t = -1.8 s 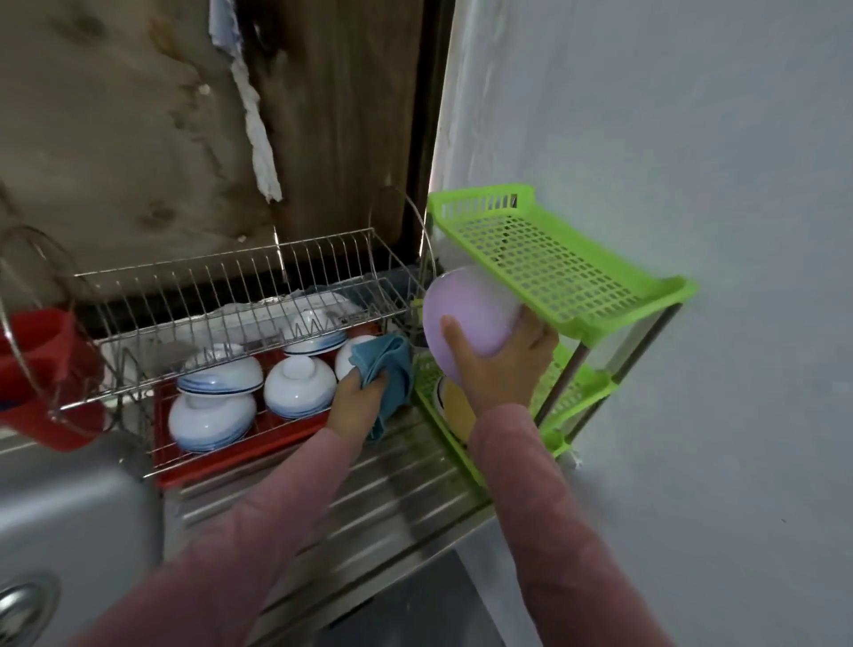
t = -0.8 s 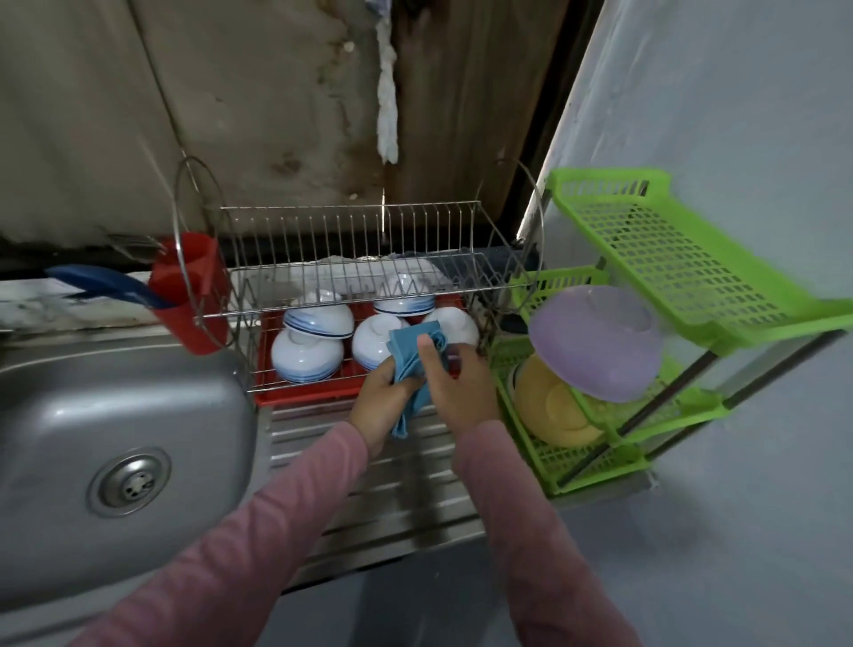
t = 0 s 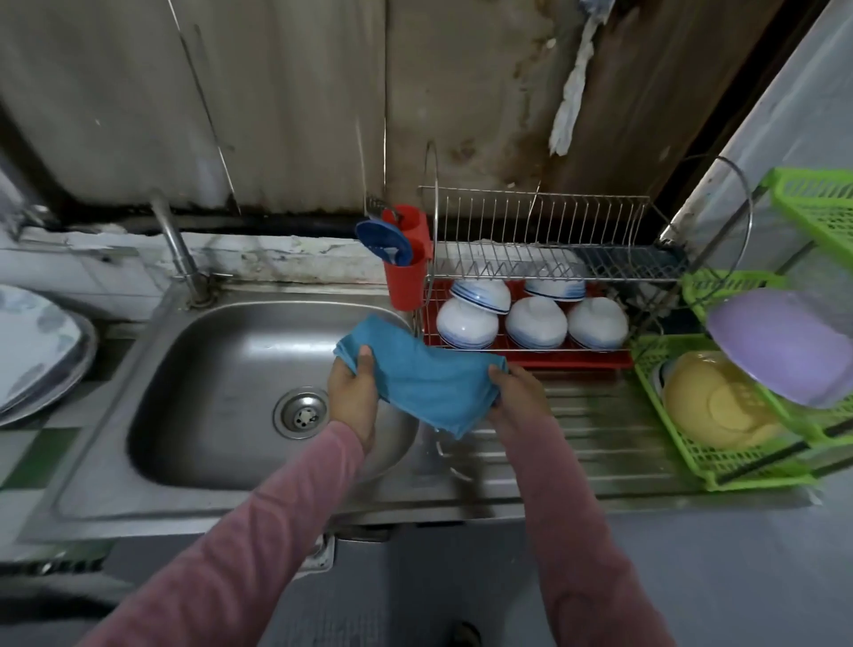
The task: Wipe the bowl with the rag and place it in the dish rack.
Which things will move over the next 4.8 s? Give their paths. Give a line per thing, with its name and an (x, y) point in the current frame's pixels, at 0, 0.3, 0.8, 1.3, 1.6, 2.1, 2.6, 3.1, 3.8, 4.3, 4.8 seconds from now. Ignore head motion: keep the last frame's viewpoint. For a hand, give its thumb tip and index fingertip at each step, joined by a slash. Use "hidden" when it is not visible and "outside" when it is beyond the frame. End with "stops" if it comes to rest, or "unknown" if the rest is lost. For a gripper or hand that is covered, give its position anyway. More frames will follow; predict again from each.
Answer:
blue rag: (424, 378) (448, 375) (416, 357) (270, 402) (72, 450) outside outside outside outside outside outside
left hand: (369, 345)/(376, 340) (446, 385)/(446, 341) (409, 368)/(415, 345) (253, 388)/(254, 387) (51, 435)/(50, 446) outside outside outside outside outside outside
right hand: (484, 372)/(478, 366) (456, 350)/(444, 351) (462, 310)/(434, 333) (308, 374)/(315, 351) (123, 422)/(154, 385) outside outside outside outside outside outside

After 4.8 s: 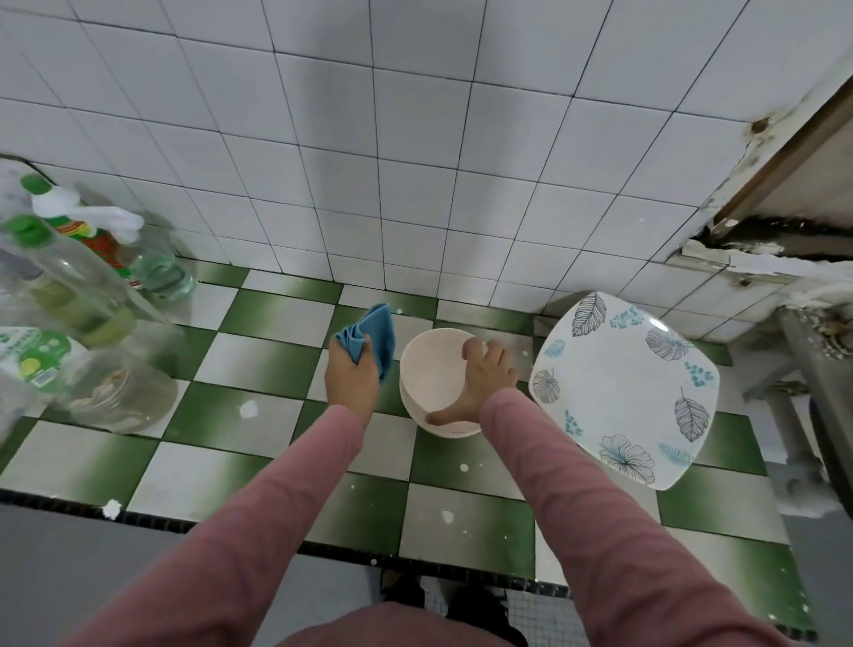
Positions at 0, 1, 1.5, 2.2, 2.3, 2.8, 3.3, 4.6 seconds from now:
blue rag: (371, 339) (386, 339) (402, 344) (401, 355) (401, 356) (395, 352) (391, 349) (527, 291)
white bowl: (446, 375) (446, 364) (477, 365) (497, 343) (498, 344) (489, 324) (490, 310) (503, 309)
left hand: (364, 332)/(358, 332) (394, 356)/(386, 341) (407, 345)/(391, 330) (403, 351)/(385, 338) (399, 351)/(387, 339) (392, 348)/(381, 334) (387, 345)/(377, 332) (565, 329)/(537, 284)
right hand: (428, 420)/(465, 353) (437, 362)/(499, 302) (530, 368)/(519, 348) (544, 345)/(549, 312) (539, 343)/(549, 310) (532, 345)/(533, 294) (537, 337)/(546, 283) (582, 281)/(556, 284)

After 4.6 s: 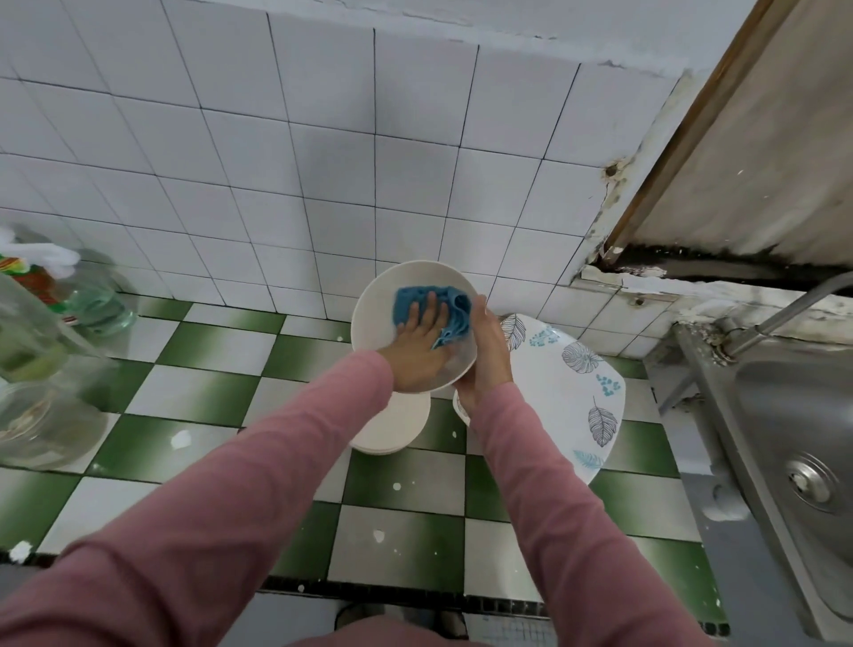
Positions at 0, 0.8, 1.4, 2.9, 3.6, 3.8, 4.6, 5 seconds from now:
blue rag: (433, 310) (424, 285) (467, 360) (443, 329) (415, 350) (388, 317) (482, 284) (488, 274)
white bowl: (414, 327) (419, 316) (436, 327) (476, 328) (474, 292) (498, 299) (480, 337) (483, 332)
left hand: (464, 342)/(445, 304) (451, 323)/(430, 273) (485, 347)/(462, 396) (459, 359)/(457, 326) (416, 313)/(422, 316) (390, 306)/(376, 306) (463, 281)/(463, 224) (476, 274)/(486, 255)
right hand: (469, 297)/(459, 303) (477, 278)/(460, 289) (497, 283)/(473, 304) (516, 281)/(490, 310) (535, 304)/(514, 287) (563, 288)/(531, 278) (500, 289)/(481, 297) (525, 281)/(480, 291)

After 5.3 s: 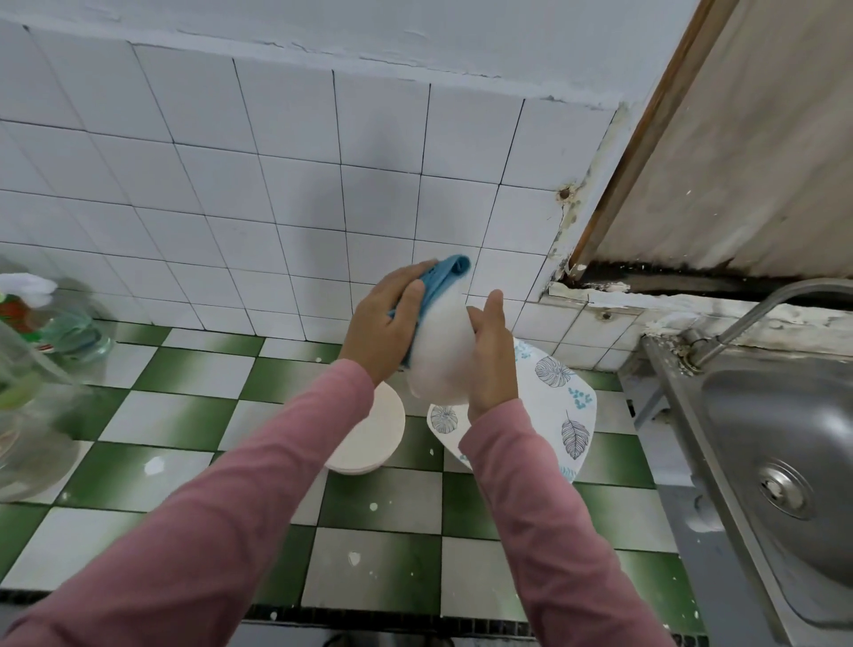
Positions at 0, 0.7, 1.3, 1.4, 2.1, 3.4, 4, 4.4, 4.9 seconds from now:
blue rag: (433, 287) (384, 302) (444, 284) (441, 284) (385, 326) (404, 307) (427, 310) (406, 326) (369, 325)
white bowl: (443, 344) (441, 327) (439, 343) (435, 344) (446, 331) (446, 345) (459, 311) (452, 369) (445, 356)
left hand: (416, 284)/(432, 263) (385, 280)/(404, 301) (433, 293)/(444, 270) (426, 280)/(445, 267) (388, 301)/(410, 315) (400, 287)/(421, 300) (438, 338)/(420, 287) (414, 334)/(411, 301) (395, 342)/(396, 311)
right hand: (492, 285)/(432, 321) (502, 304)/(472, 299) (476, 288)/(433, 289) (472, 292)/(437, 299) (516, 316)/(477, 306) (493, 292)/(459, 310) (498, 288)/(442, 279) (476, 292)/(457, 302) (527, 327)/(479, 344)

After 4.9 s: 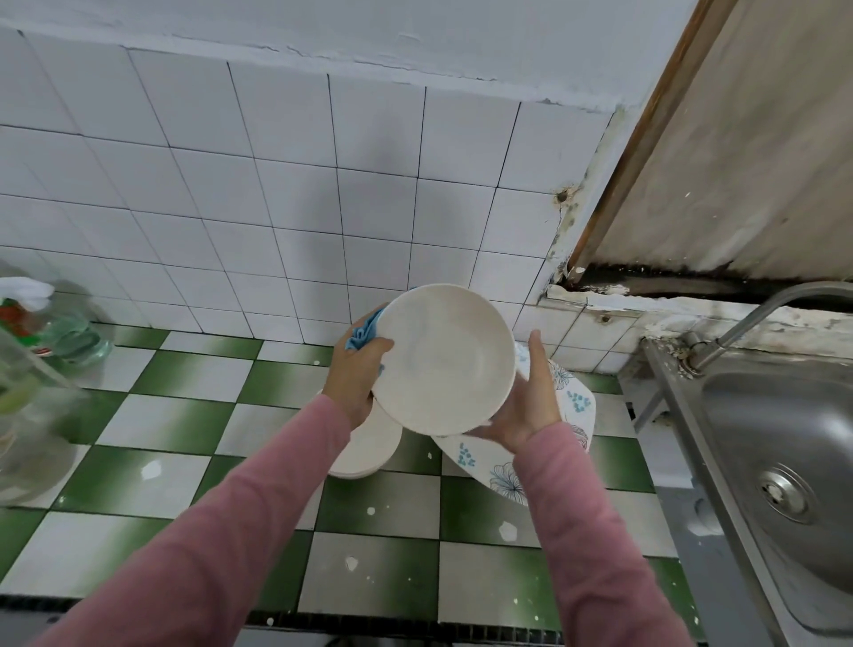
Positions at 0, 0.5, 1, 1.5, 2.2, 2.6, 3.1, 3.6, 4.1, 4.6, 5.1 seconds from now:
blue rag: (365, 330) (369, 341) (404, 314) (428, 392) (495, 390) (850, 555) outside outside outside outside outside
white bowl: (441, 360) (460, 366) (415, 360) (415, 355) (601, 417) outside hidden outside outside outside outside
left hand: (391, 347)/(392, 315) (387, 332)/(385, 310) (437, 353)/(415, 300) (438, 393)/(441, 413) (485, 354)/(511, 367) outside outside outside outside outside outside
right hand: (524, 331)/(476, 349) (502, 349)/(464, 349) (478, 349)/(410, 345) (480, 353)/(420, 356) (643, 412)/(609, 404) outside unknown

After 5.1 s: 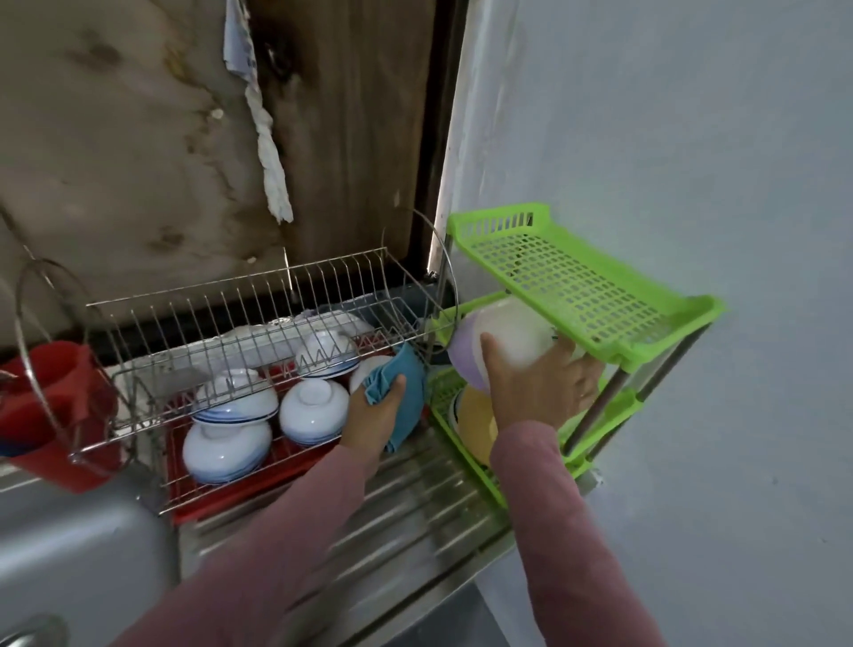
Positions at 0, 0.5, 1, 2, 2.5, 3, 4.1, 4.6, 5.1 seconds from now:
blue rag: (400, 391) (326, 436) outside hidden hidden hidden hidden hidden hidden
white bowl: (514, 340) (528, 350) hidden hidden hidden hidden hidden hidden hidden
left hand: (403, 372)/(397, 369) (330, 421)/(328, 410) outside unknown
right hand: (489, 335)/(570, 338) (383, 395)/(411, 368) outside unknown

